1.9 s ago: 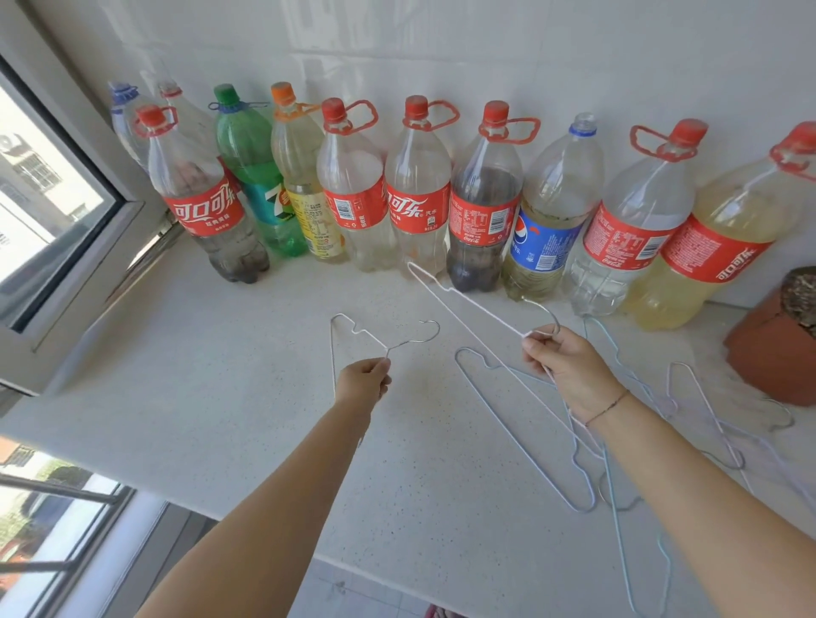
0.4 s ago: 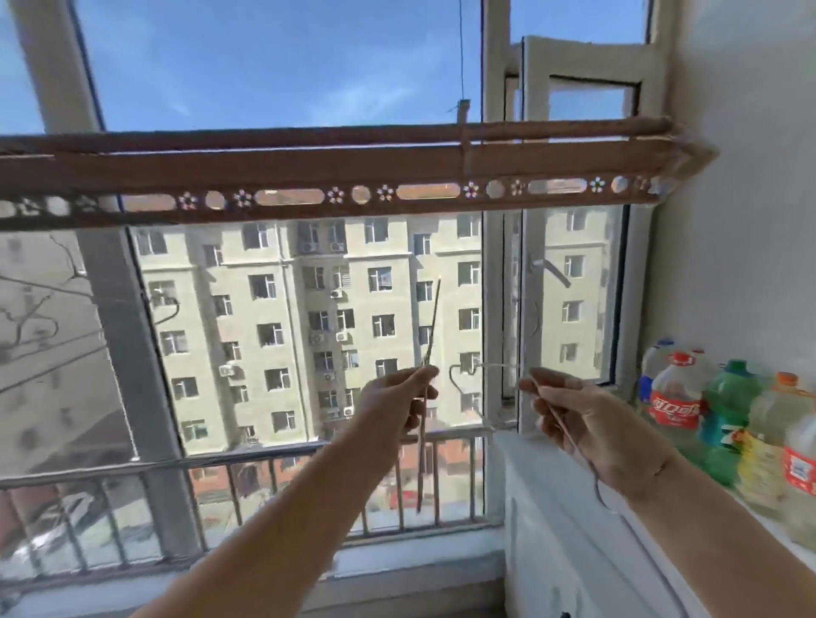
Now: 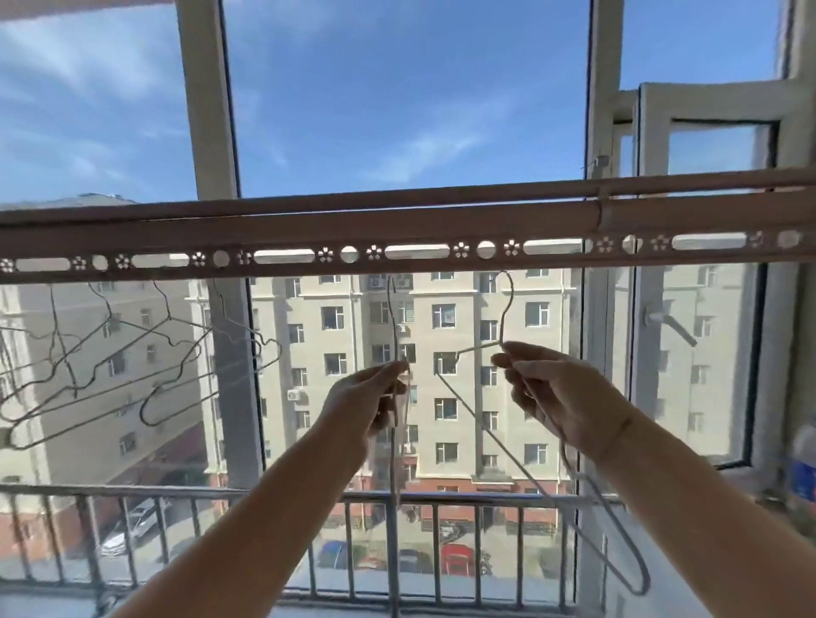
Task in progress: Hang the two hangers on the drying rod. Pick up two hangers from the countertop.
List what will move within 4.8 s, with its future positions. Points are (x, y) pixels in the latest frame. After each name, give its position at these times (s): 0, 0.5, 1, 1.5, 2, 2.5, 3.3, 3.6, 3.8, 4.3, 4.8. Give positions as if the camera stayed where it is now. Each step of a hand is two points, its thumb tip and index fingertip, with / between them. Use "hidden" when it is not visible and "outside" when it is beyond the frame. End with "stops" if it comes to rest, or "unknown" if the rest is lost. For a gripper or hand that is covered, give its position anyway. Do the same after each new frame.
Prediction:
small white wire hanger: (396, 408) (286, 366) (279, 356) (278, 356) (278, 356) hidden hidden hidden hidden hidden hidden
large white wire hanger: (535, 446) (393, 393) (379, 377) (380, 378) (380, 378) (380, 378) hidden hidden hidden hidden hidden
left hand: (405, 368)/(410, 372) (290, 332)/(299, 334) (282, 323)/(291, 329) (250, 349)/(263, 354) (359, 482)/(366, 475) (561, 566)/(566, 550) outside unknown
right hand: (513, 371)/(497, 349) (363, 328)/(355, 310) (352, 329)/(346, 312) (369, 337)/(360, 328) (451, 463)/(458, 446) (690, 598)/(707, 579) unknown

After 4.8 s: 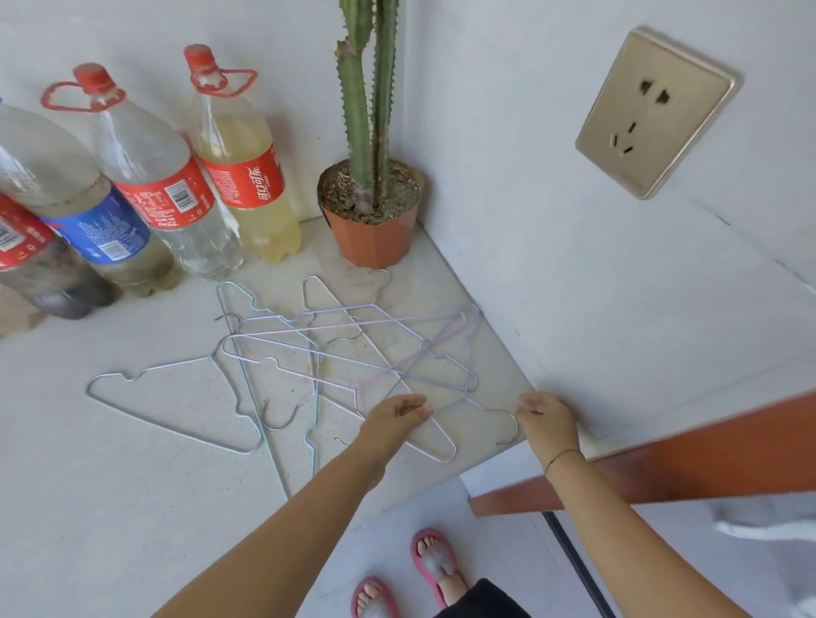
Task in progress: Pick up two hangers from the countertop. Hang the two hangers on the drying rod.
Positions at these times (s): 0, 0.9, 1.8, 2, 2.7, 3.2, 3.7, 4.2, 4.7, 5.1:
small purple wire hanger: (427, 367) (392, 355) (192, 414) (192, 416) (206, 411) (154, 430) outside hidden hidden hidden
pink wire hanger: (344, 350) (344, 350) (344, 350) (344, 350) (356, 350) (330, 341) (281, 384) outside hidden hidden
left hand: (431, 405)/(427, 399) (394, 382)/(397, 374) (225, 378)/(246, 376) (236, 388)/(246, 384) (224, 394)/(234, 386) (184, 407)/(194, 401) outside unknown
right hand: (518, 413)/(515, 409) (442, 303)/(420, 304) (228, 348)/(220, 363) (226, 345)/(217, 357) (365, 389)/(365, 379) (348, 351)/(349, 350) (184, 349)/(161, 353) unknown

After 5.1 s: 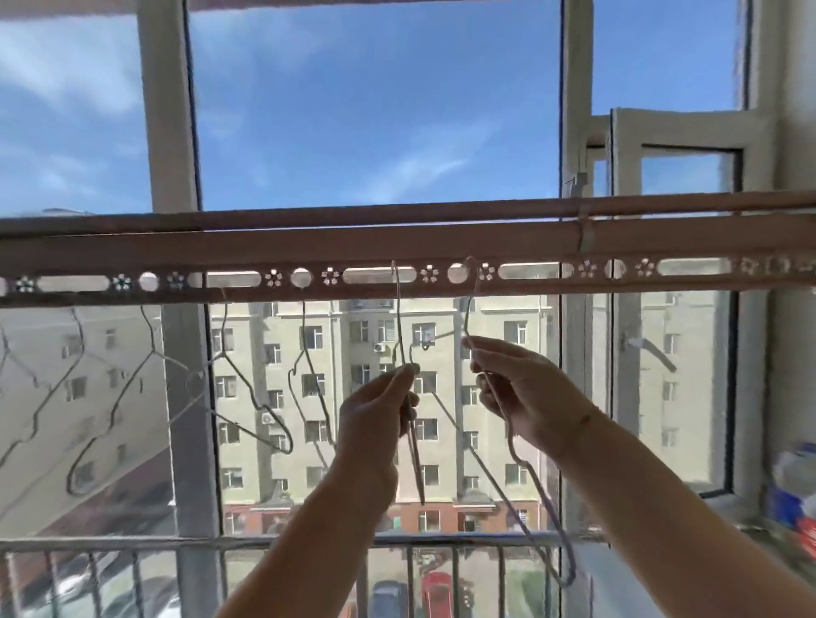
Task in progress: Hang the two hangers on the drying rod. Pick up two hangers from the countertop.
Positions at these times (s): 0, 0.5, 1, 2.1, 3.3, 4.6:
small purple wire hanger: (408, 401) (397, 392) (390, 395) hidden hidden hidden
pink wire hanger: (500, 440) (485, 418) (478, 422) stops
left hand: (415, 369)/(422, 368) (404, 363)/(409, 365) (381, 380)/(398, 386) outside unknown
right hand: (470, 359)/(456, 346) (465, 360)/(454, 352) (488, 373)/(478, 372) outside unknown

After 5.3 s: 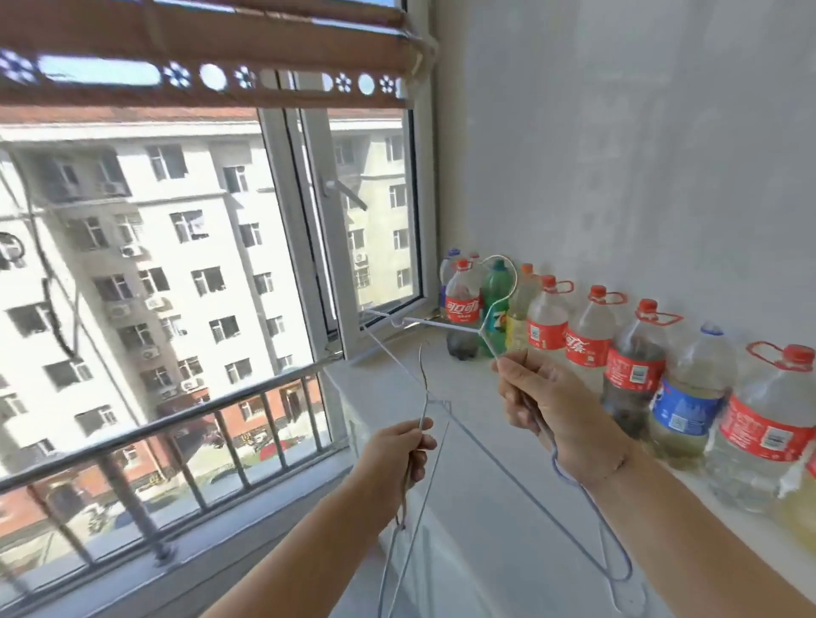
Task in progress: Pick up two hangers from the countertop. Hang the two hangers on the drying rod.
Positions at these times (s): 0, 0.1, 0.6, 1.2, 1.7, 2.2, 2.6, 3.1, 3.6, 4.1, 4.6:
teal wire hanger: (414, 497) (355, 462) (204, 373) (209, 333) (199, 251) (177, 229) (174, 239) (150, 212) stops
lavender-blue wire hanger: (497, 414) (446, 387) (217, 243) (267, 200) (240, 194) (238, 210) (242, 223) (237, 216) stops
left hand: (418, 440)/(436, 427) (368, 415)/(385, 403) (197, 318)/(209, 306) (200, 292)/(212, 279) (183, 199)/(187, 182) (161, 176)/(161, 156) (154, 181)/(166, 179) (146, 273)/(155, 278) (351, 432)/(359, 441) (548, 512)/(551, 521) (644, 554)/(639, 569)
right hand: (498, 364)/(496, 371) (449, 331)/(442, 337) (258, 186)/(241, 191) (285, 149)/(276, 157) (241, 153)/(237, 159) (235, 167)/(234, 171) (242, 178)/(236, 186) (312, 233)/(303, 243) (446, 380)/(440, 387) (655, 519)/(656, 527) outside

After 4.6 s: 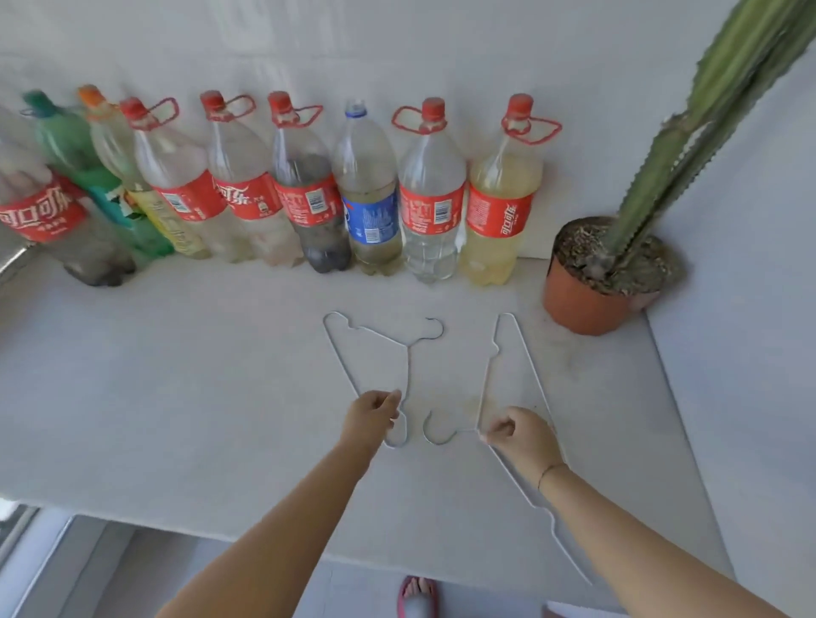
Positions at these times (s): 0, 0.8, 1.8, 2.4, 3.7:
small light-blue wire hanger: (376, 367) (375, 364) (195, 374) hidden hidden
pale pink wire hanger: (523, 433) (532, 426) (352, 451) hidden hidden
left hand: (397, 392)/(398, 407) (412, 371)/(409, 375) (165, 347)/(180, 331) unknown
right hand: (481, 439)/(491, 434) (511, 402)/(509, 411) (313, 331)/(291, 317) unknown

